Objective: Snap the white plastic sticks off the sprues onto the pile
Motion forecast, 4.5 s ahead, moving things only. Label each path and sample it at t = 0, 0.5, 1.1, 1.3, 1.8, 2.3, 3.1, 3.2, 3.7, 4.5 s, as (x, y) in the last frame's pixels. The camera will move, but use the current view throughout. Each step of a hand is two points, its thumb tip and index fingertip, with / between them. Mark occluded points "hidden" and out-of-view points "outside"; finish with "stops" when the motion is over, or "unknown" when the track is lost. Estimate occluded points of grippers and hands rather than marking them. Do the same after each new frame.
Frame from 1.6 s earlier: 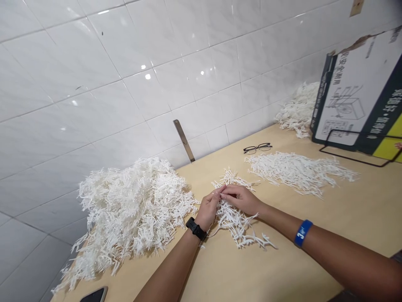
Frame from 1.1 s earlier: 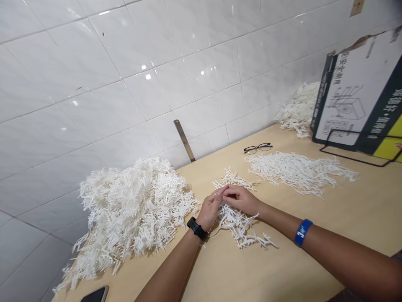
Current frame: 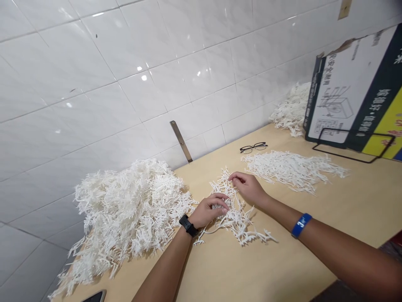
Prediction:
small tangled bunch of white plastic sprues: (234, 210) (233, 210) (232, 213) (232, 212) (231, 210) (231, 206) (232, 205) (232, 205) (229, 202) (227, 204)
left hand: (228, 211)/(229, 211) (227, 207)/(229, 206) (226, 202)/(229, 202) (224, 199)/(226, 201) (223, 196)/(225, 204) (219, 196)/(223, 201) (220, 197)/(223, 202) (220, 197)/(223, 202) (219, 196)/(223, 199) (217, 195)/(219, 200)
right hand: (234, 180)/(229, 183) (228, 190)/(224, 194) (222, 200)/(229, 209) (223, 194)/(232, 203) (223, 189)/(229, 198) (265, 151)/(266, 164) (250, 160)/(251, 167) (255, 159)/(254, 163) (243, 170)/(243, 172) (235, 177)/(230, 176)

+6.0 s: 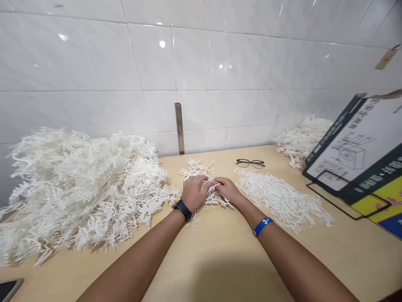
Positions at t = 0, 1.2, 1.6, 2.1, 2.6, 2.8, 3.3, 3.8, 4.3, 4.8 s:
left hand: (209, 182)/(209, 183) (204, 180)/(197, 190) (205, 181)/(201, 190) (207, 183)/(208, 186) (208, 185)/(209, 183) (207, 186)/(209, 180) (206, 190)/(211, 178) (210, 189)/(211, 183) (211, 187)/(205, 196) (208, 189)/(204, 195)
right hand: (211, 182)/(217, 189) (249, 171)/(244, 169) (224, 177)/(219, 175) (214, 181)/(210, 178) (209, 185)/(209, 185) (209, 187)/(211, 188) (207, 190)/(210, 193) (209, 185)/(212, 187) (213, 180)/(215, 182) (215, 179)/(217, 184)

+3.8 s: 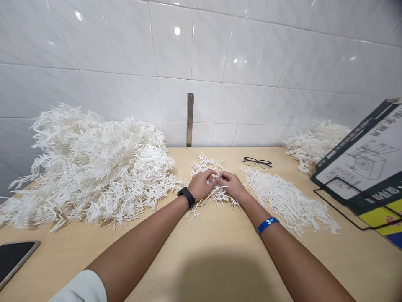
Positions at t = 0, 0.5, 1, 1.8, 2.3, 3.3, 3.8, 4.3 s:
left hand: (215, 182)/(217, 177) (216, 181)/(210, 189) (213, 182)/(209, 187) (215, 180)/(212, 184) (216, 180)/(214, 188) stops
right hand: (215, 178)/(218, 181) (219, 174)/(221, 176) (221, 174)/(223, 178) (243, 167)/(238, 166) (220, 174)/(219, 181) (217, 178)/(222, 185) (220, 172)/(224, 183) (223, 171)/(223, 180)

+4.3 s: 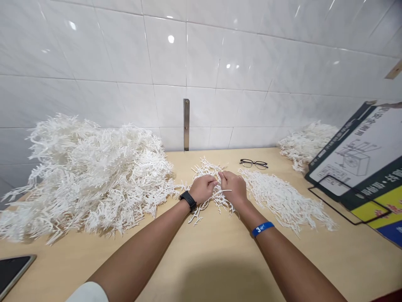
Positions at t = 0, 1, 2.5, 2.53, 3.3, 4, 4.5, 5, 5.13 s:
small tangled bunch of white plastic sprues: (215, 190) (213, 191) (215, 188) (215, 188) (215, 187) (215, 185) (209, 182) (208, 179) (209, 178)
left hand: (216, 182)/(215, 189) (214, 182)/(213, 188) (214, 183)/(212, 190) (215, 183)/(212, 190) (212, 182)/(209, 190) (211, 179)/(208, 187) (201, 168)/(203, 174) (204, 170)/(209, 168) (207, 172)/(211, 170)
right hand: (221, 174)/(221, 183) (217, 181)/(214, 180) (220, 180)/(217, 182) (220, 180)/(217, 183) (241, 169)/(238, 177) (246, 173)/(239, 169) (218, 187)/(216, 177) (220, 184)/(211, 179) (218, 185)/(210, 178)

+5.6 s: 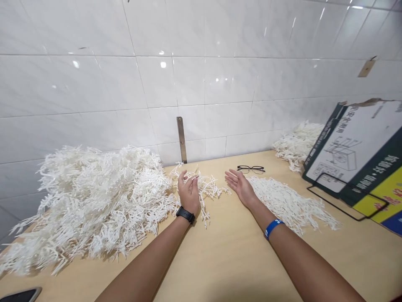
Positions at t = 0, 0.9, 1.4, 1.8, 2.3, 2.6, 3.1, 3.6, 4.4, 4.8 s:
small tangled bunch of white plastic sprues: (202, 187) (200, 183) (200, 185) (201, 185) (203, 184) (203, 184) (201, 185) (203, 192) (210, 190) (209, 193)
left hand: (195, 180)/(198, 177) (191, 179)/(194, 174) (192, 178)/(195, 175) (192, 178)/(196, 175) (193, 178)/(197, 176) (194, 179)/(199, 177) (198, 180)/(199, 179) (196, 191)/(204, 188) (206, 194)/(206, 196) (207, 189)/(208, 191)
right hand: (240, 171)/(229, 170) (247, 171)/(237, 168) (241, 173)/(234, 172) unknown

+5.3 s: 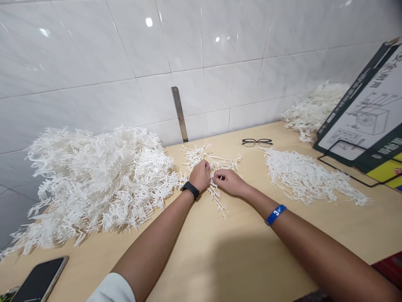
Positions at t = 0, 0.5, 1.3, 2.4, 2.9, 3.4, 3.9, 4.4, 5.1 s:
small tangled bunch of white plastic sprues: (212, 172) (210, 172) (214, 165) (215, 168) (216, 169) (216, 167) (212, 164) stops
left hand: (207, 167)/(209, 170) (206, 166)/(208, 168) (216, 172)/(218, 173) (213, 176)/(218, 177) (214, 174)/(219, 174) (212, 176)/(219, 172) (209, 172)/(214, 168) (210, 173)/(215, 169) (214, 176)/(218, 169)
right hand: (215, 179)/(221, 184) (215, 178)/(221, 183) (220, 172)/(218, 171) (221, 177)/(222, 182) (244, 151)/(242, 159) (247, 157)/(242, 159) (249, 158)/(249, 153) (247, 155)/(245, 151) (219, 172)/(215, 173)

